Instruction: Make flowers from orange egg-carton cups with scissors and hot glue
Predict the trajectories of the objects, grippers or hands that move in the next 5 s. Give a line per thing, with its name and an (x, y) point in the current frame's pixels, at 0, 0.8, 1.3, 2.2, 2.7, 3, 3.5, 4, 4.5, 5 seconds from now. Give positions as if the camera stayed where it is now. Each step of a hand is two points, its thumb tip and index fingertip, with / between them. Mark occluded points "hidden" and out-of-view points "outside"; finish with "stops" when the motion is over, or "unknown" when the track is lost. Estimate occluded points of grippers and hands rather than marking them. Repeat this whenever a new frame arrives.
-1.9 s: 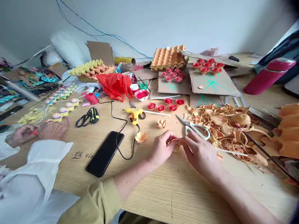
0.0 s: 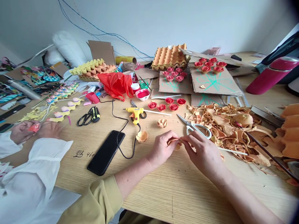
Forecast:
orange egg-carton petal piece: (177, 144) (177, 143) (177, 143) (176, 141) (176, 141) (176, 141) (175, 137) (176, 136) (176, 138) (175, 139)
thin wooden skewer: (221, 149) (221, 148) (221, 147) (220, 149) (220, 149) (220, 148) (222, 151) (222, 157) (222, 154) (222, 153)
left hand: (180, 141)/(180, 143) (181, 141)/(180, 141) (181, 140)/(180, 141) (180, 141)/(179, 140) (179, 141)/(178, 140) (179, 141)/(177, 140) (178, 137)/(179, 136) (175, 138)/(179, 133) (175, 141)/(180, 134) (178, 140)/(180, 138)

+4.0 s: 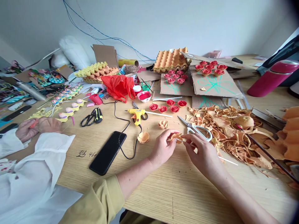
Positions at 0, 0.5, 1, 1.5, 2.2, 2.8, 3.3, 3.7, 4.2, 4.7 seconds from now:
thin wooden skewer: (222, 158) (222, 156) (222, 154) (223, 151) (223, 151) (223, 151) (223, 149) (222, 151) stops
left hand: (176, 139)/(180, 134) (176, 143)/(181, 135) (179, 141)/(180, 139) (182, 140)/(179, 140) (182, 140)/(180, 140) (181, 140)/(181, 142) (182, 140)/(181, 142) (183, 140)/(181, 142) (181, 141)/(181, 140) (180, 140)/(180, 140)

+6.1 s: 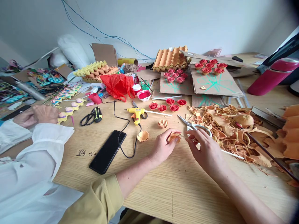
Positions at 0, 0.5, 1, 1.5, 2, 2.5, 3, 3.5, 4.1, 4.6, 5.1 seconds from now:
orange egg-carton petal piece: (175, 138) (178, 139) (179, 140) (179, 141) (178, 143) (178, 143) (178, 143) (177, 142) stops
left hand: (179, 138)/(181, 134) (182, 142)/(182, 134) (176, 141)/(180, 137) (180, 138)/(179, 140) stops
right hand: (188, 138)/(185, 135) (186, 140)/(184, 140) (186, 142)/(181, 140) (186, 141)/(180, 140) (186, 141)/(181, 142) (186, 141)/(182, 142) (186, 140)/(183, 142) (185, 140)/(183, 141) stops

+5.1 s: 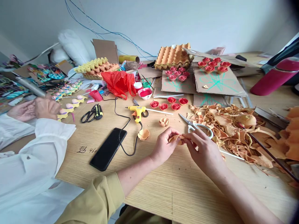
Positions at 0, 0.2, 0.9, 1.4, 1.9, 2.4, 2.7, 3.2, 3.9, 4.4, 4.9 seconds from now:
left hand: (184, 136)/(180, 138) (184, 137)/(180, 139) (186, 138)/(179, 139) (186, 138)/(179, 138) (182, 137)/(182, 132) (187, 146)/(185, 135) (179, 138)/(182, 136) (179, 139)/(181, 137) (183, 137)/(181, 137) stops
right hand: (186, 139)/(182, 139) (185, 139)/(183, 139) (186, 139)/(182, 140) (186, 138)/(182, 140) (188, 137)/(187, 134) (188, 139)/(186, 140) (187, 140)/(182, 137) stops

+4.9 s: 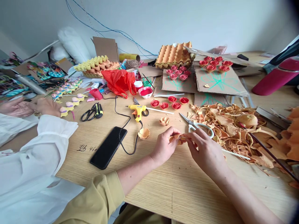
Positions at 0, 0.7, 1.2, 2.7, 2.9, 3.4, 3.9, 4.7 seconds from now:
orange egg-carton petal piece: (178, 139) (178, 139) (179, 138) (179, 137) (179, 137) (178, 137) (178, 136) (173, 132)
thin wooden skewer: (225, 151) (223, 151) (224, 151) (223, 151) (223, 150) (222, 151) (223, 150) (240, 157)
left hand: (183, 135)/(181, 138) (185, 136)/(182, 139) (186, 136)/(182, 138) (186, 136)/(181, 137) (186, 135)/(180, 136) (186, 136)/(180, 136) (186, 135)/(178, 135) (181, 133)/(175, 129)
right hand: (186, 138)/(183, 137) (186, 138)/(184, 138) (186, 138)/(183, 139) (187, 138)/(184, 140) (185, 137)/(182, 137) (186, 138)/(182, 138) (185, 136)/(183, 138) (198, 133)/(195, 135)

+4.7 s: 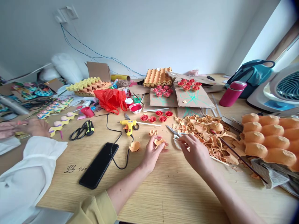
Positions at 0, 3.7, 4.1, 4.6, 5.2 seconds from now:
orange egg-carton petal piece: (160, 143) (168, 166) stops
thin wooden skewer: (213, 158) (197, 155) (201, 155) (203, 154) (204, 150)
yellow hot glue gun: (129, 126) (170, 127) (177, 133) (184, 143) (185, 133)
orange egg-carton cup: (135, 147) (135, 147) (135, 147) (145, 147) (156, 147)
left hand: (167, 143)/(162, 140) (179, 178)/(178, 160) (145, 194)/(153, 198) (147, 151)/(148, 144) (159, 138)/(155, 129)
right hand: (181, 142)/(179, 144) (173, 137)/(168, 133) (178, 149)/(172, 141) (185, 157)/(182, 156) (186, 144)/(181, 143)

